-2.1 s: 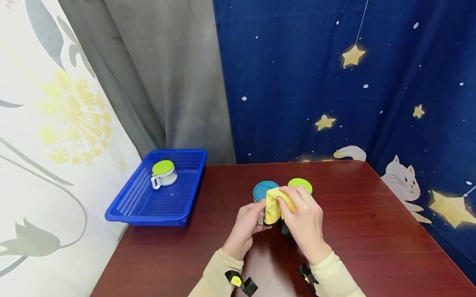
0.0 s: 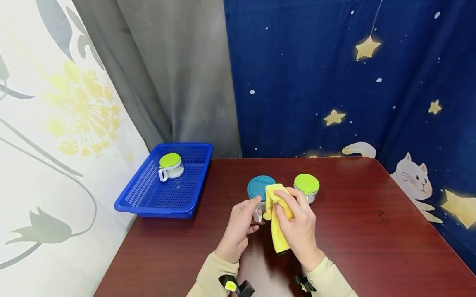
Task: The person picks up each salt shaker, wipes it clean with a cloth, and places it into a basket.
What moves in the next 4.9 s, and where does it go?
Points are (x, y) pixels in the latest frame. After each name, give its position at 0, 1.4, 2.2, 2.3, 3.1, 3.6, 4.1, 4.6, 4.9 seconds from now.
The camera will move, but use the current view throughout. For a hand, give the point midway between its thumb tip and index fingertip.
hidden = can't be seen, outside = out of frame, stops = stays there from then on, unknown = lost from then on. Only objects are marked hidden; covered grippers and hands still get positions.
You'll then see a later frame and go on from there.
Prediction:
salt shaker with teal lid: (260, 194) (265, 199) (266, 203) (266, 203) (259, 204) (255, 203) (256, 205) stops
yellow cleaning cloth: (277, 214) (287, 226) (289, 223) (290, 222) (284, 220) (283, 228) (283, 223) (280, 222) (279, 223)
left hand: (256, 204) (257, 212) (258, 216) (257, 217) (251, 217) (243, 216) (244, 218) stops
right hand: (272, 200) (283, 206) (282, 199) (281, 197) (278, 197) (275, 205) (273, 199) (271, 196) (270, 196)

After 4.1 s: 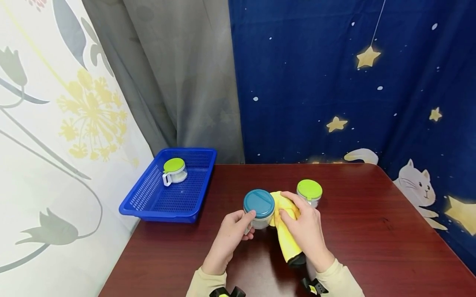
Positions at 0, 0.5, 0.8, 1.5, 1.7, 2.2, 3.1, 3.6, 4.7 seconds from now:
salt shaker with teal lid: (260, 208) (259, 210) (259, 210) (261, 209) (260, 210) (262, 217) (263, 218) (266, 218) (273, 231)
yellow cleaning cloth: (287, 227) (284, 225) (283, 226) (285, 234) (284, 235) (290, 230) (292, 230) (295, 240) (303, 232)
left hand: (248, 221) (247, 222) (247, 223) (244, 220) (244, 220) (246, 224) (252, 223) (253, 220) (260, 231)

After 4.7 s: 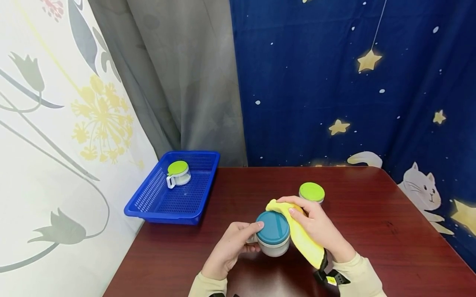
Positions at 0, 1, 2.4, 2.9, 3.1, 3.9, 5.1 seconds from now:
salt shaker with teal lid: (273, 233) (268, 228) (275, 240) (270, 222) (269, 216) (261, 209) (268, 215)
yellow cleaning cloth: (303, 234) (299, 245) (303, 243) (298, 239) (297, 235) (284, 227) (289, 228)
left hand: (260, 232) (253, 225) (260, 232) (255, 221) (254, 215) (256, 215) (256, 226)
right hand: (279, 207) (276, 214) (271, 216) (275, 208) (280, 204) (272, 208) (277, 202)

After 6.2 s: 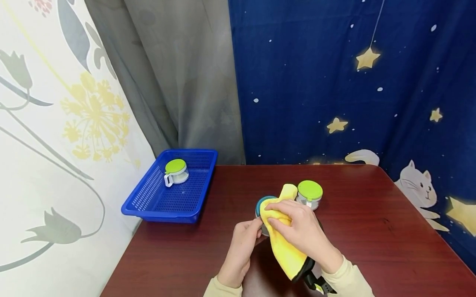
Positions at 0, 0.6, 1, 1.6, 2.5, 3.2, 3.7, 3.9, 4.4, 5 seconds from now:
salt shaker with teal lid: (262, 214) (268, 218) (269, 218) (269, 219) (265, 221) (269, 224) stops
yellow cleaning cloth: (284, 235) (288, 227) (288, 227) (289, 230) (283, 231) (285, 225) (282, 229) (281, 234) (278, 236) (284, 223)
right hand: (262, 216) (273, 204) (276, 200) (273, 204) (263, 211) (271, 199) (261, 212) (257, 217) (255, 212) (273, 196)

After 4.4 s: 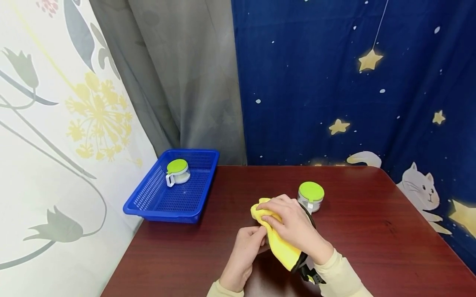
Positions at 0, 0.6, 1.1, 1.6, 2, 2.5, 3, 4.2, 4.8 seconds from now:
salt shaker with teal lid: (268, 226) (270, 227) (260, 214) (259, 207) (259, 198) (242, 181) (211, 156) (201, 169) (201, 172)
yellow cleaning cloth: (280, 237) (285, 223) (276, 228) (276, 220) (289, 214) (314, 211) (342, 207) (373, 214) (371, 218)
left hand: (260, 238) (260, 233) (257, 227) (251, 220) (242, 207) (222, 188) (193, 160) (189, 170) (185, 174)
right hand: (257, 213) (274, 197) (266, 206) (268, 209) (282, 205) (308, 202) (337, 200) (369, 205) (368, 211)

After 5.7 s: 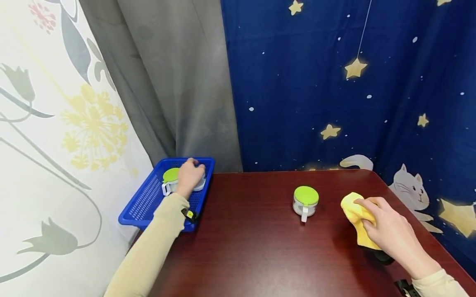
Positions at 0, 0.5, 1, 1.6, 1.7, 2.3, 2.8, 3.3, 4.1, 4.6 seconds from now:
salt shaker with green lid: (305, 200) (305, 200) (305, 200) (305, 200) (306, 200) (306, 205) (296, 207) (284, 209) (274, 213) (274, 211)
yellow cleaning cloth: (360, 220) (357, 223) (356, 226) (352, 229) (351, 230) (340, 233) (315, 227) (293, 227) (290, 229) (291, 238)
left hand: (197, 166) (270, 195) (297, 207) (302, 207) (302, 206) (299, 207) (290, 214) (278, 218) (270, 222) (267, 220)
right hand: (357, 213) (355, 214) (353, 218) (348, 221) (347, 221) (337, 225) (310, 218) (286, 216) (284, 226) (284, 235)

